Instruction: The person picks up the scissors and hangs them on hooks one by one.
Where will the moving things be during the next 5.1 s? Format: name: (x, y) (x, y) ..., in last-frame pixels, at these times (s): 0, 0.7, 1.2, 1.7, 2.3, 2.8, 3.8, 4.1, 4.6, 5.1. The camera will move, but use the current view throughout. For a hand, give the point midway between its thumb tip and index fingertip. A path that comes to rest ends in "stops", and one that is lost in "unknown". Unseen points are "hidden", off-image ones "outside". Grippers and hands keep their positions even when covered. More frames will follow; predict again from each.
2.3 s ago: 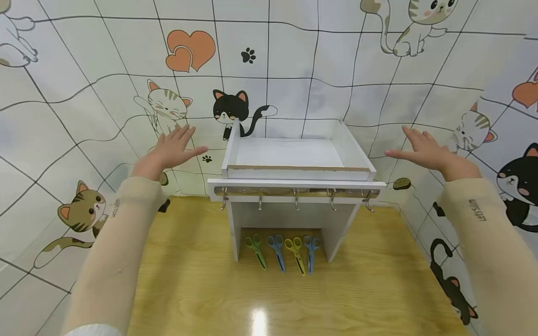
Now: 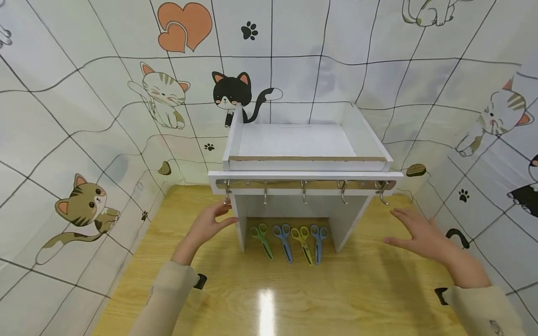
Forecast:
light blue scissors: (319, 241) (319, 241) (319, 241) (319, 241) (319, 241) (317, 240) (317, 238) (316, 236) (318, 234) (318, 229)
right hand: (390, 224) (357, 249) (335, 250) (327, 254) (326, 254) (324, 255) (325, 250) (326, 249) (325, 248) (333, 247)

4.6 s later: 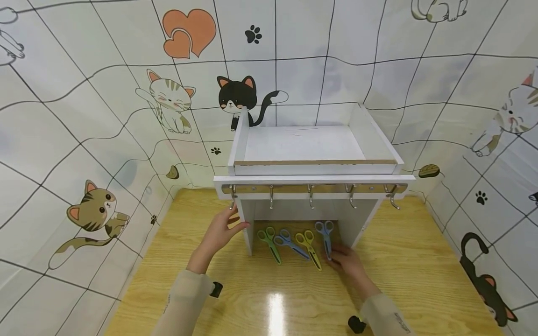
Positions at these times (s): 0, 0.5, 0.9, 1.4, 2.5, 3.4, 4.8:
light blue scissors: (326, 237) (326, 233) (337, 236) hidden (380, 214) stops
right hand: (334, 252) (342, 252) (357, 256) unknown

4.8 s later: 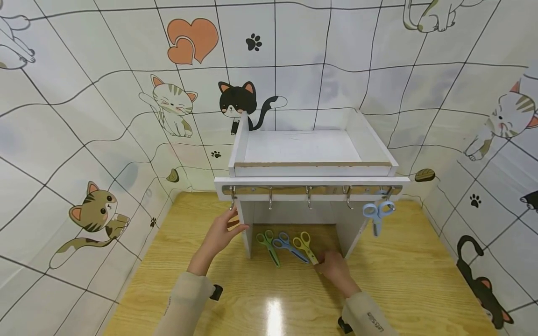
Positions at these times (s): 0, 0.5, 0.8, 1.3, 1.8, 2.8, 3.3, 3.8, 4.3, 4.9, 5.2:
yellow scissors: (306, 248) (307, 249) (307, 250) (309, 252) (309, 252) (313, 246) (320, 241) (331, 236) (344, 226) (344, 221) (344, 221)
right hand: (324, 269) (322, 265) (324, 265) (322, 265) (322, 264) (331, 262) (337, 257) (347, 252) (356, 242) (356, 238) (355, 238)

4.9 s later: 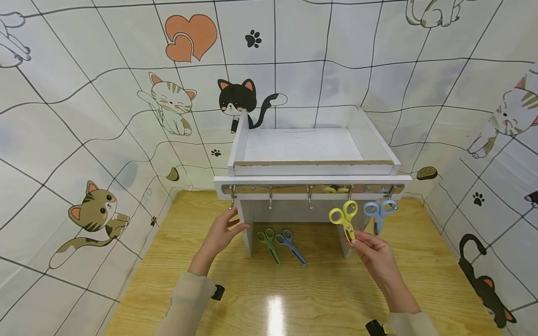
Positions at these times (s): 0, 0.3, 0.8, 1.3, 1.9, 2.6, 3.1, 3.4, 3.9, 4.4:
right hand: (357, 238) (356, 237) (350, 239) (331, 240) (314, 248) (303, 258) (304, 258) (304, 259) (305, 262) (309, 259)

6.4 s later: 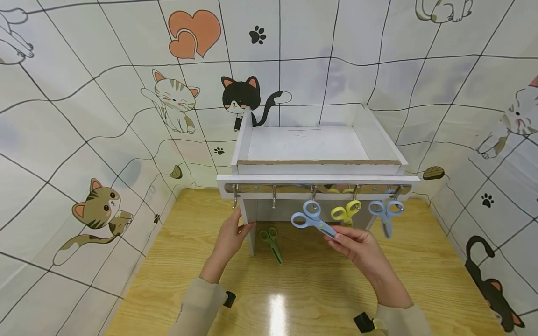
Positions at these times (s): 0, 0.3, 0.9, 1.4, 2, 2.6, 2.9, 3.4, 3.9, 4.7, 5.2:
right hand: (337, 233) (337, 233) (330, 237) (325, 240) (310, 241) (292, 247) (285, 249) (281, 257) (286, 260) (288, 262) (294, 261)

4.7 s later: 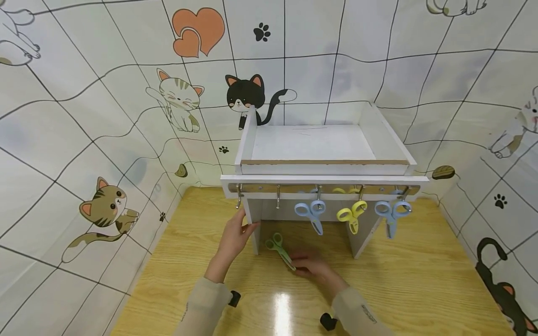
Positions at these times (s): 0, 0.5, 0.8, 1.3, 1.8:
green scissors: (280, 250) (283, 244) (284, 241) (281, 235) (275, 220)
right hand: (293, 262) (298, 261) (303, 256) (301, 250) (297, 237)

